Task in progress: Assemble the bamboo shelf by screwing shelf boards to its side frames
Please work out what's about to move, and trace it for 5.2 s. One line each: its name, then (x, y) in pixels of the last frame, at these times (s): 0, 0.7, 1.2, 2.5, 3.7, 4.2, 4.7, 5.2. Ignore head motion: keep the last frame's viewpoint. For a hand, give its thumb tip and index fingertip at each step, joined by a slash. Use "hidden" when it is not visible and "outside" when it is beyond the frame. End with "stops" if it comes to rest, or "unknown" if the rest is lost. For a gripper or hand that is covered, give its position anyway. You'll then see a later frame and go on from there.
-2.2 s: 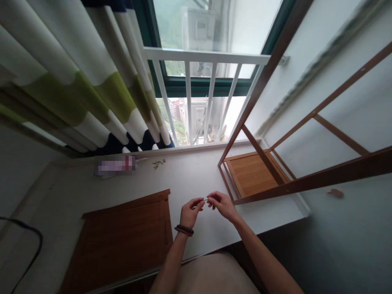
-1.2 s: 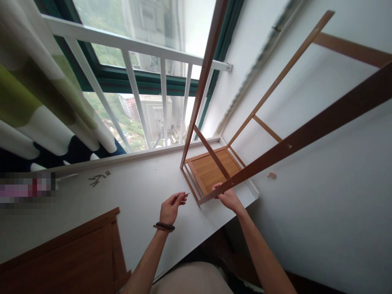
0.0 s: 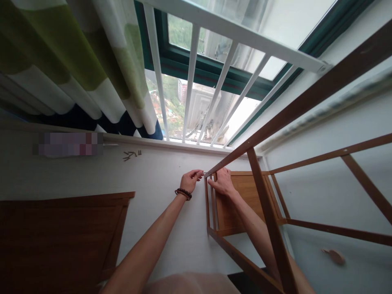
left hand: (202, 172)/(203, 172) (203, 172)/(204, 173) (201, 172)/(205, 171) (201, 170)/(203, 170) (201, 172)/(200, 172) (200, 175)/(200, 171) (200, 171)/(201, 174) (200, 175)/(199, 179)

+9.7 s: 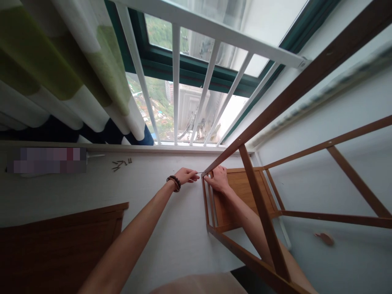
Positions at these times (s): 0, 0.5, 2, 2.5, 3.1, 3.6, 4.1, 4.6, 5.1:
left hand: (198, 171)/(198, 176) (197, 173)/(196, 175) (199, 174)/(195, 177) (196, 172)/(193, 174) (195, 175)/(195, 175) (197, 176)/(195, 179) (200, 169)/(198, 168) (198, 170)/(197, 170) (198, 173)/(198, 174)

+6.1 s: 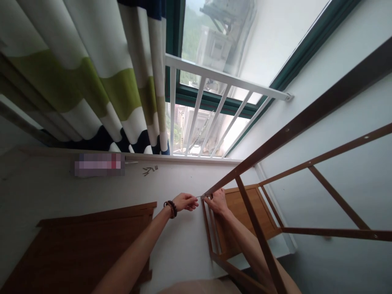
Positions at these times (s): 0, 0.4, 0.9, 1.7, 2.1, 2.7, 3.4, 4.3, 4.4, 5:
left hand: (199, 198)/(197, 201) (197, 198)/(196, 202) (199, 193)/(195, 191) (201, 194)/(199, 191) (199, 193)/(195, 200) (199, 195)/(196, 198) (200, 193)/(201, 196) (201, 199)/(202, 193) stops

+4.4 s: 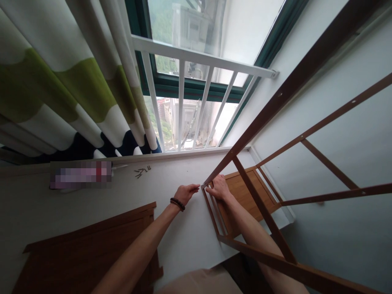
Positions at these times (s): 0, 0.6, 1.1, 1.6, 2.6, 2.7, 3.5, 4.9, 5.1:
small metal hex key: (200, 186) (199, 186) (196, 188) (192, 189) (199, 184) stops
left hand: (199, 191)/(200, 186) (198, 184)/(198, 185) (197, 186)/(197, 187) (196, 182)/(193, 182) (198, 184)/(195, 186) stops

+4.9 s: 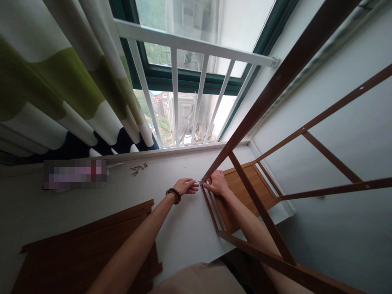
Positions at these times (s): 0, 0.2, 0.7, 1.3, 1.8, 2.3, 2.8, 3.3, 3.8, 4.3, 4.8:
left hand: (197, 181)/(196, 182) (198, 182)/(195, 183) (198, 182)/(196, 185) (197, 181)/(195, 183) (194, 178)/(198, 181) (197, 189)/(195, 191) (197, 180)/(198, 184) stops

